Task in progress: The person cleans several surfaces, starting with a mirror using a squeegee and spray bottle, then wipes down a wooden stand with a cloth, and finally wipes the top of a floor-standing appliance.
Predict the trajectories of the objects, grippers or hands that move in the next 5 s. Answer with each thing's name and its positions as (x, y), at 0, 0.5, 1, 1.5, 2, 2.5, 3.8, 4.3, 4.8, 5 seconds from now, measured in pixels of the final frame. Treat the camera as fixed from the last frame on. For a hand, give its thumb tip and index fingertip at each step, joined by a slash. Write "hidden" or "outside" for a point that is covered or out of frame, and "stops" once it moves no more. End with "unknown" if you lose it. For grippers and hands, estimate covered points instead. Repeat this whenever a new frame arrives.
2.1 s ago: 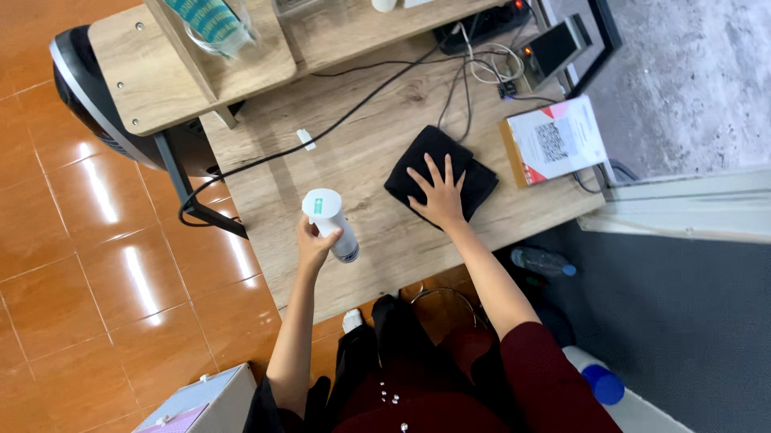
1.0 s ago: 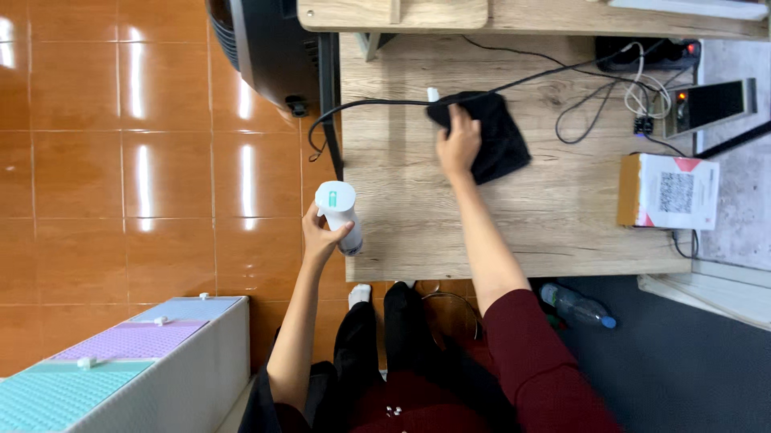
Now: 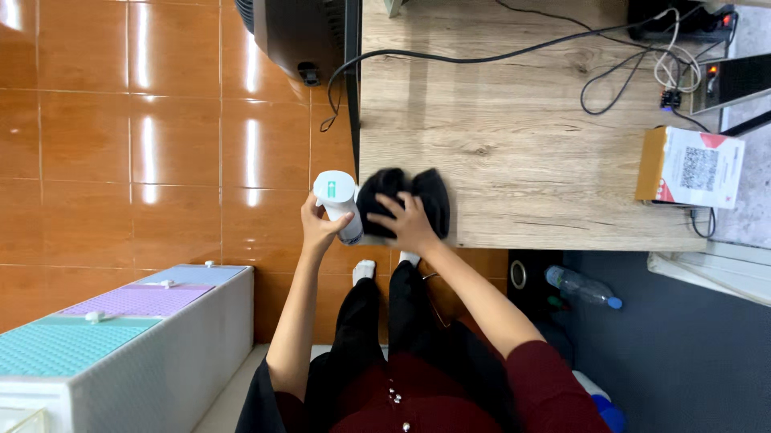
white spray bottle: (341, 207) (364, 193) (377, 180) (343, 206) (360, 215) (336, 227) (145, 263) (80, 125) outside outside
black cloth: (404, 204) (501, 114) (565, 173) (396, 188) (608, 233) (434, 228) (240, 212) (201, 102) outside outside
small white strip: (434, 69) (465, 79) (557, 103) stops
left hand: (352, 213)/(338, 188) (376, 199)/(361, 175) (389, 186)/(374, 162) (356, 210)/(340, 185) (371, 222)/(357, 198) (348, 232)/(332, 209) (146, 260)/(123, 236) (99, 118)/(76, 97) outside outside
right hand: (389, 239)/(369, 217) (477, 134)/(473, 103) (534, 164)/(560, 145) (364, 208)/(363, 182) (575, 230)/(594, 211) (405, 232)/(423, 208) (229, 196)/(234, 169) (191, 78)/(198, 56) outside outside

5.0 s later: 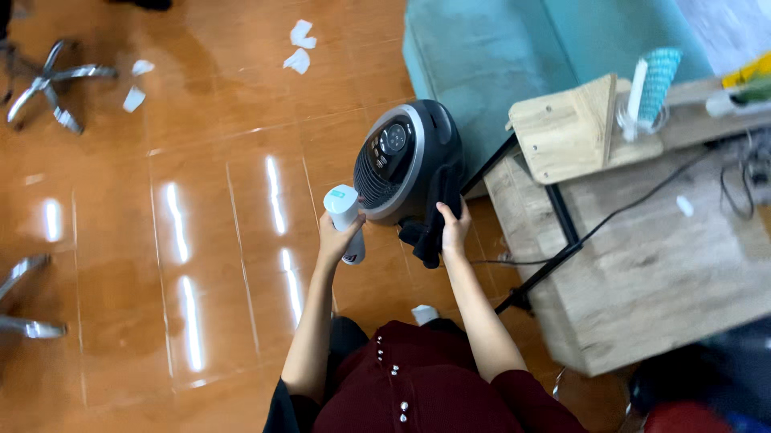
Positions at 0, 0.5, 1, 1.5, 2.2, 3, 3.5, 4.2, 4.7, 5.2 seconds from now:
white spray bottle: (346, 223) (306, 205) (331, 203) (378, 214) (383, 214) (389, 202) (405, 222) (391, 221) (419, 234) (379, 227)
black cloth: (435, 218) (400, 260) (397, 263) (414, 239) (414, 242) (422, 234) (433, 247) (434, 249) (442, 254) (432, 243)
left hand: (363, 217)/(358, 200) (324, 209)/(323, 194) (343, 210)/(342, 197) (385, 220)/(384, 207) (391, 221)/(390, 212) (396, 204)/(395, 195) (409, 226)/(408, 218) (399, 221)/(396, 212) (421, 237)/(419, 229) (385, 231)/(383, 220)
right hand: (441, 202)/(449, 188) (409, 251)/(427, 243) (408, 253)/(424, 248) (422, 235)/(436, 231) (421, 243)/(430, 239) (430, 232)/(440, 223) (442, 244)/(450, 235) (441, 244)/(447, 235) (450, 249)/(457, 241) (440, 238)/(448, 231)

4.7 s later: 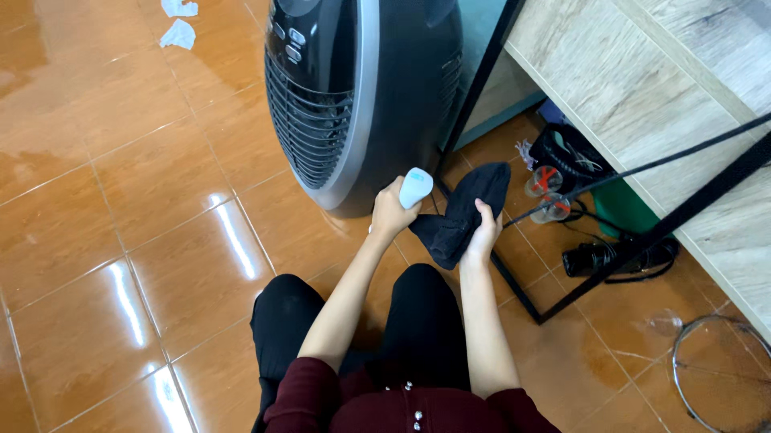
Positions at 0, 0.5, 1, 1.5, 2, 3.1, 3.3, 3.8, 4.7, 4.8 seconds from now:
white spray bottle: (412, 192) (337, 202) (298, 168) (245, 34) outside outside outside outside (269, 0) outside
black cloth: (465, 215) (439, 205) outside (415, 105) outside outside (401, 108) outside (454, 40) (433, 62)
left hand: (419, 196)/(411, 184) (350, 205)/(340, 187) (318, 167)/(311, 158) (271, 36)/(268, 20) outside outside (295, 3)/outside (291, 10)/outside (296, 21)/outside (296, 18)/outside
right hand: (479, 200)/(485, 184) (452, 189)/(461, 175) outside (396, 108)/(421, 94) outside (384, 20)/outside (378, 126)/(400, 103) (396, 6)/outside (449, 34)/(472, 21) (413, 70)/(442, 56)

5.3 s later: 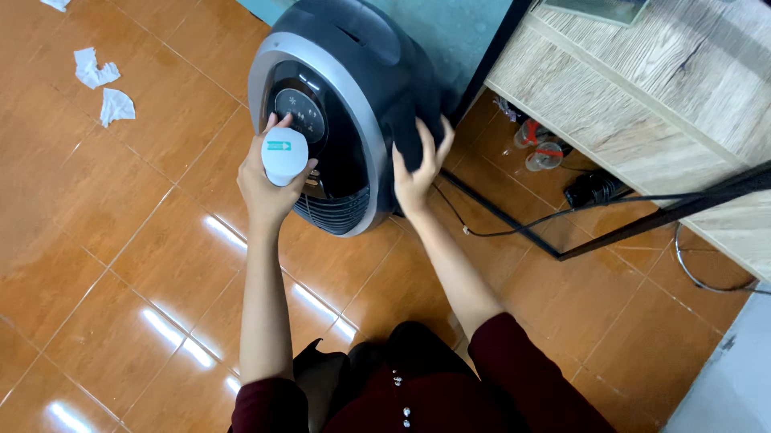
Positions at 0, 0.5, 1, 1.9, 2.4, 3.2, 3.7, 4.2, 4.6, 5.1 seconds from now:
white spray bottle: (284, 160) (283, 153) (280, 154) (269, 231) (241, 181) (253, 176) (294, 214) (319, 254) (314, 270) (306, 274)
black cloth: (412, 135) (389, 216) (412, 160) (425, 171) (394, 205) (394, 202) (438, 199) (455, 220) (449, 252) (453, 260)
black and gray air cooler: (343, 114) (343, 114) (343, 114) (343, 114) (337, 138) (335, 132) (365, 140) (385, 154) (375, 173) (375, 173)
left hand: (317, 162)/(286, 121) (314, 159)/(277, 115) (311, 159)/(275, 115) (282, 219)/(255, 202) (251, 178)/(228, 129) (265, 170)/(253, 123) (311, 211)/(279, 158) (335, 245)/(303, 200) (334, 268)/(325, 249) (326, 276)/(311, 254)
right hand: (399, 143)/(419, 121) (385, 214)/(410, 204) (400, 165)/(418, 148) (425, 158)/(443, 147) (390, 204)/(412, 190) (372, 205)/(397, 196) (420, 205)/(447, 188) (450, 207)/(474, 192) (456, 237)/(470, 222) (461, 251)/(480, 228)

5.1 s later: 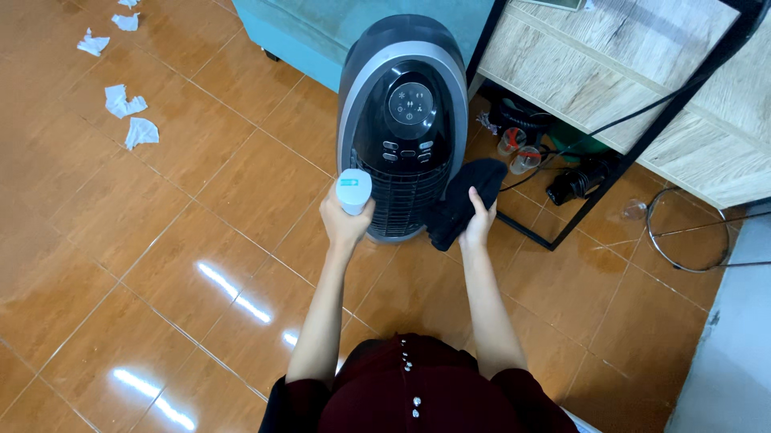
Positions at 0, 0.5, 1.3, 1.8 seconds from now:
white spray bottle: (353, 196) (403, 203) (331, 181) (336, 185)
black cloth: (465, 202) (458, 198) (444, 157) (430, 114)
left hand: (370, 197)/(357, 179) (420, 204)/(415, 188) (344, 172)/(335, 151) (350, 177)/(347, 159)
right hand: (472, 189)/(485, 175) (463, 182)/(477, 170) (428, 180)/(438, 155) (407, 140)/(402, 111)

